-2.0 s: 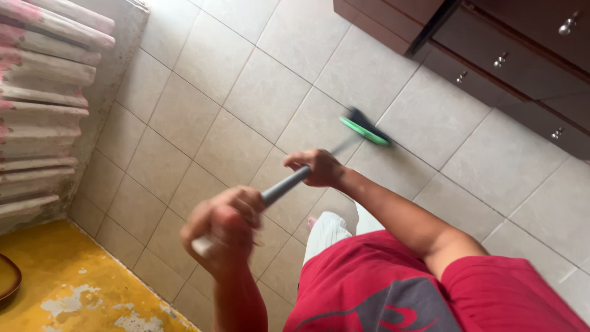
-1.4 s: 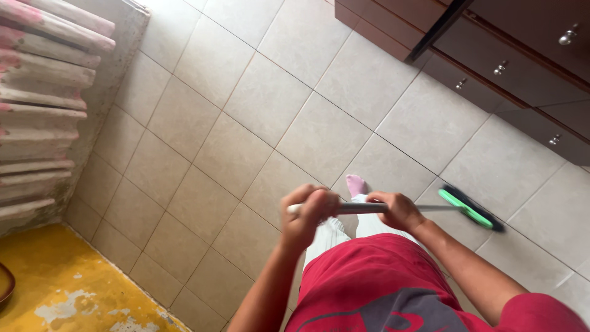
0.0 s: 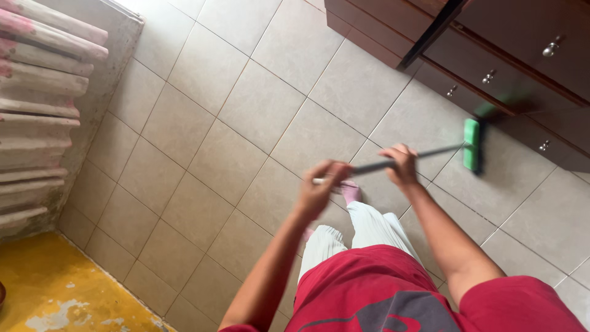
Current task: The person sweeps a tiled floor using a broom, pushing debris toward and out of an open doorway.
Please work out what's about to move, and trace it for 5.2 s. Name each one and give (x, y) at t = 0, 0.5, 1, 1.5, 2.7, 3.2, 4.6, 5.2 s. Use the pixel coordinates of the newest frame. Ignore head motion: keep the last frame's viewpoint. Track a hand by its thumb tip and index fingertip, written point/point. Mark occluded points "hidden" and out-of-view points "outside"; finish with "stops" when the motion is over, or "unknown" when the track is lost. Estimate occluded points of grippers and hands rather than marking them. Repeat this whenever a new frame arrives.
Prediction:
green broom with gray handle: (422, 155) (363, 120) (323, 102) (435, 159) (371, 119) (302, 75) (319, 124) (321, 109)
left hand: (340, 167)/(349, 169) (291, 171)/(300, 178) (393, 187)/(369, 196) (368, 183)/(370, 196) (286, 149)/(299, 163) (247, 128)/(261, 143) (284, 164)/(264, 184) (252, 173)/(254, 187)
right hand: (390, 161)/(381, 155) (339, 138)/(331, 141) (311, 135)/(307, 138) (394, 175)/(387, 171) (353, 145)/(344, 145) (295, 111)/(289, 114) (305, 151)/(301, 149) (309, 161)/(302, 145)

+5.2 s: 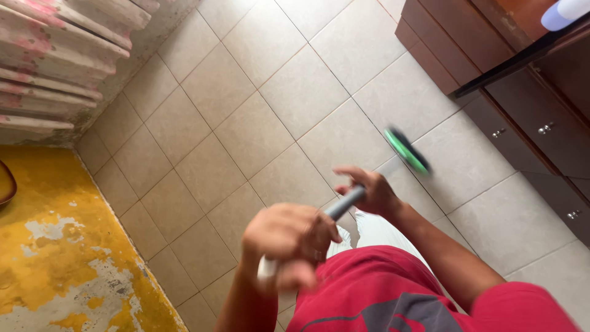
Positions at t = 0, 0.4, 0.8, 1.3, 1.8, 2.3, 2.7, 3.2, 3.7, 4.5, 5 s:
green broom with gray handle: (385, 169) (389, 195) (303, 112) (269, 219) (282, 124) (219, 205) (233, 197) (249, 144) (181, 229) (212, 157) (221, 155)
left hand: (315, 285)/(301, 269) (303, 199)/(301, 220) (328, 212)/(296, 220) (280, 192)/(267, 207) (254, 196)/(244, 208) (187, 267)/(164, 276) (204, 265)/(187, 273) (214, 226)/(201, 238) (217, 218)/(208, 227) (176, 238)/(150, 249) (180, 225)/(159, 234)
right hand: (340, 189)/(340, 172) (349, 196)/(341, 191) (294, 134)/(290, 134) (261, 230)/(255, 229) (278, 155)/(274, 156) (223, 239)/(215, 238) (246, 224)/(242, 223) (260, 166)/(257, 165) (221, 248)/(213, 248) (232, 192)/(227, 189) (243, 189)/(236, 187)

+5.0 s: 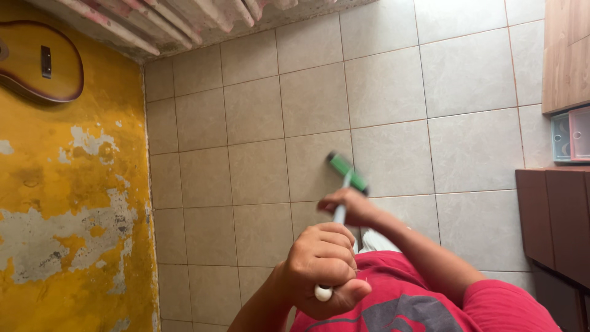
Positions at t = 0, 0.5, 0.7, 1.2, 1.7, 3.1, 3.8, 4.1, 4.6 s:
green broom with gray handle: (346, 184) (340, 132) (288, 162) (344, 116) (287, 114) (294, 120) (341, 51) (278, 75) (346, 39)
left hand: (363, 279)/(336, 281) (337, 219)/(310, 230) (340, 211)/(312, 219) (337, 187)/(310, 190) (280, 177)/(251, 190) (382, 129)/(361, 136) (359, 123)/(325, 128) (360, 76)/(344, 83) (311, 86)/(289, 89)
right hand: (328, 213)/(322, 209) (317, 161)/(314, 158) (282, 195)/(277, 191) (323, 151)/(319, 148) (270, 155)/(264, 152) (293, 166)/(285, 163) (311, 108)/(305, 97) (282, 119)/(272, 112) (320, 80)/(317, 79)

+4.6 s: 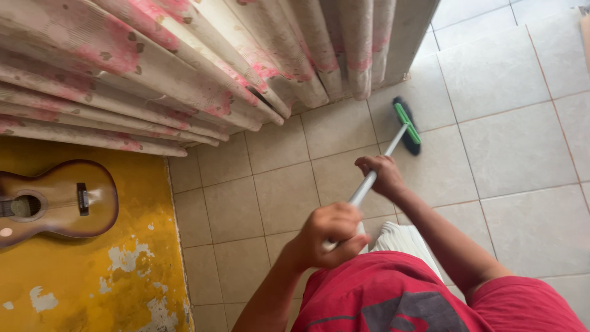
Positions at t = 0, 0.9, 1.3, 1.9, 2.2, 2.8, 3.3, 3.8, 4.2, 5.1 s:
green broom with gray handle: (390, 150) (399, 168) (301, 174) (371, 158) (473, 116) (447, 180) (573, 99) (573, 272) (570, 148) outside
left hand: (363, 239)/(341, 243) (348, 250)/(323, 245) (315, 276)/(289, 271) (453, 249)/(415, 236) (537, 220)/(483, 208) (581, 273)/(534, 265) (587, 224)/(535, 217) (530, 238)/(504, 228) (481, 197)/(447, 153) (535, 256)/(513, 243)
right hand: (361, 166)/(358, 165) (369, 178)/(367, 174) (285, 198)/(282, 191) (395, 175)/(368, 158) (438, 139)/(435, 125) (408, 202)/(405, 196) (474, 116)/(470, 113) (501, 224)/(504, 219) (492, 120)/(500, 117) (541, 248)/(543, 244)

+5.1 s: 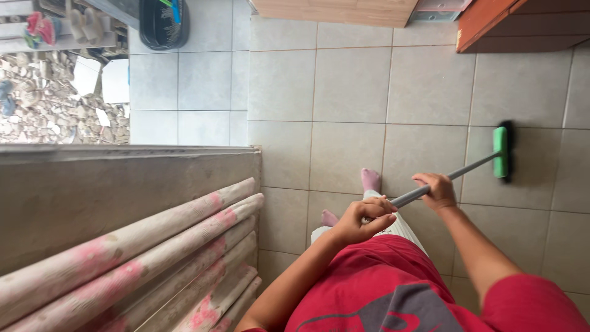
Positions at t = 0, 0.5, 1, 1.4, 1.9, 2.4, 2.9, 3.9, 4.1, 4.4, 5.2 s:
green broom with gray handle: (455, 175) (306, 140) (434, 143) (425, 141) (347, 128) (472, 161) (436, 77) (340, 119) (405, 159) (355, 172) (222, 135)
left hand: (394, 219)/(381, 226) (356, 231)/(325, 242) (361, 219)/(339, 229) (374, 196)/(352, 208) (374, 265)/(342, 256) (429, 194)/(420, 202) (396, 124)/(387, 138) (326, 260)/(288, 260) (330, 200)/(314, 215) (277, 215)/(261, 226) (146, 258)/(142, 261)
right hand: (416, 180)/(414, 177) (285, 163)/(282, 159) (375, 174)/(381, 159) (383, 157)/(379, 151) (314, 163)/(308, 156) (432, 162)/(429, 158) (398, 100)/(392, 98) (309, 162)/(305, 155) (369, 180)/(363, 173) (333, 194)/(323, 184) (221, 173)/(212, 161)

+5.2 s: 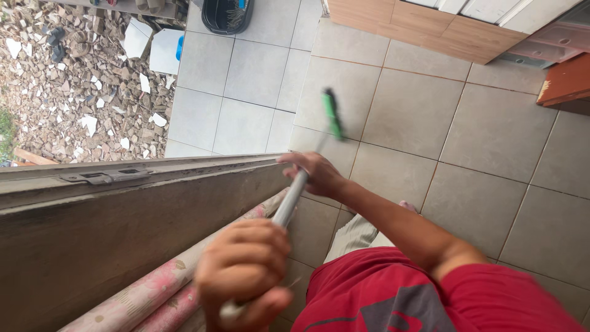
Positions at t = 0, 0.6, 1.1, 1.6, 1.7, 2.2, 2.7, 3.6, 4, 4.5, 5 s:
green broom with gray handle: (318, 149) (382, 180) (308, 145) (418, 202) (381, 191) (315, 141) (446, 169) (468, 127) (406, 76) (332, 59) (318, 94)
left hand: (286, 302)/(262, 290) (250, 201)/(263, 225) (283, 265)/(265, 274) (332, 220)/(327, 236) (291, 233)/(271, 244) (326, 286)/(287, 284) (375, 189)/(356, 201) (401, 153)/(369, 163) (354, 113)/(330, 134) (309, 108)/(310, 133) (379, 161)/(347, 182)
right hand: (288, 175)/(282, 162) (345, 192)/(335, 181) (282, 176)/(274, 170) (375, 203)/(375, 199) (341, 197)/(340, 193) (292, 170)/(293, 168) (401, 169)/(402, 171) (414, 145)/(416, 147) (360, 111)/(362, 111) (306, 105)/(307, 106) (298, 143)/(294, 140)

